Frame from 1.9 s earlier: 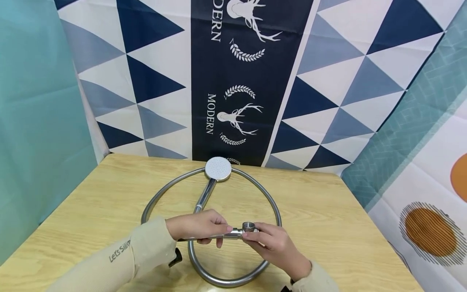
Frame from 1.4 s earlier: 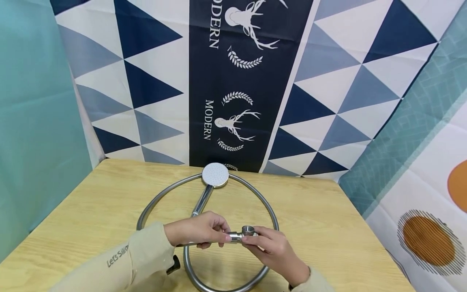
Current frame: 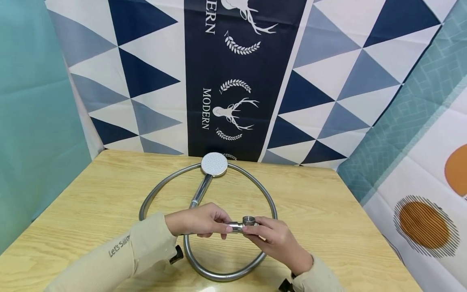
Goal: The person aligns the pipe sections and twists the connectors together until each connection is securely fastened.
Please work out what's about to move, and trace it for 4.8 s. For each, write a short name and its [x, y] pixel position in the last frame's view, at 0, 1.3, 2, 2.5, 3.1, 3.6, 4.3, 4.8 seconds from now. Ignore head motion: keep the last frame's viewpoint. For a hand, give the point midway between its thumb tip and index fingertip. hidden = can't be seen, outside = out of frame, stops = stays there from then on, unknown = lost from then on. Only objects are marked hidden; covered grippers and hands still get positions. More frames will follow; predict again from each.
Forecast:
flexible metal shower hose: [235, 227] [230, 228] [229, 225] [230, 225] [229, 224] [226, 231] [229, 230] [223, 238]
metal angle valve fitting: [249, 224] [245, 224] [245, 221] [245, 220] [246, 220] [243, 224] [244, 224] [241, 229]
left hand: [239, 232] [235, 230] [234, 227] [236, 229] [237, 228] [235, 230] [236, 233] [234, 241]

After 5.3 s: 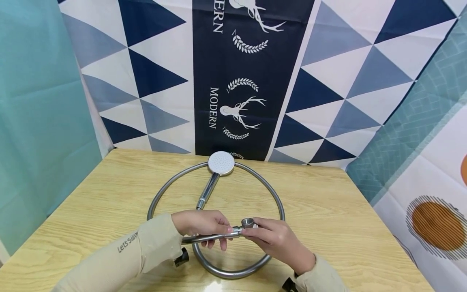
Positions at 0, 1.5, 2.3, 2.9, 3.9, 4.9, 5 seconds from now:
flexible metal shower hose: [232, 234] [237, 221] [230, 224] [233, 221] [232, 223] [233, 223] [236, 221]
metal angle valve fitting: [249, 225] [248, 214] [242, 217] [247, 215] stops
left hand: [238, 238] [243, 223] [237, 226] [242, 224] stops
right hand: [251, 234] [252, 224] [248, 226] [250, 225] stops

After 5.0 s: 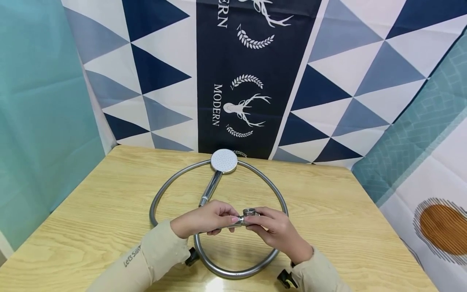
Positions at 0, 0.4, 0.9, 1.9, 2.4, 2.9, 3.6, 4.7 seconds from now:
flexible metal shower hose: [239, 221] [236, 220] [234, 228] stops
left hand: [246, 222] [244, 224] [246, 228] [239, 236] [236, 239] [236, 240] [238, 230] [240, 231]

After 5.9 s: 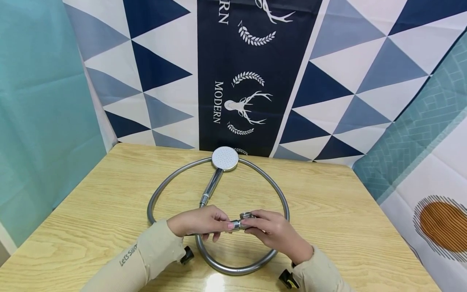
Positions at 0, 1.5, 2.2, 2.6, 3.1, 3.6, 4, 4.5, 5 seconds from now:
left hand: [239, 231] [243, 228] stops

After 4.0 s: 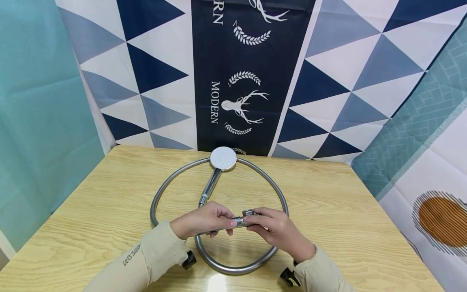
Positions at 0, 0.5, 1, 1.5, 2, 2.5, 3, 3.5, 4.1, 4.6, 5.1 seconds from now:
flexible metal shower hose: [237, 222] [236, 222] [235, 223] [234, 224] [234, 225] [235, 224] [233, 226] [231, 231] [235, 228] [233, 231] [237, 229]
right hand: [253, 224] [251, 224] [251, 227] [253, 229] [253, 228] [254, 228] [250, 229] [249, 233] [251, 232] [249, 233] [255, 232]

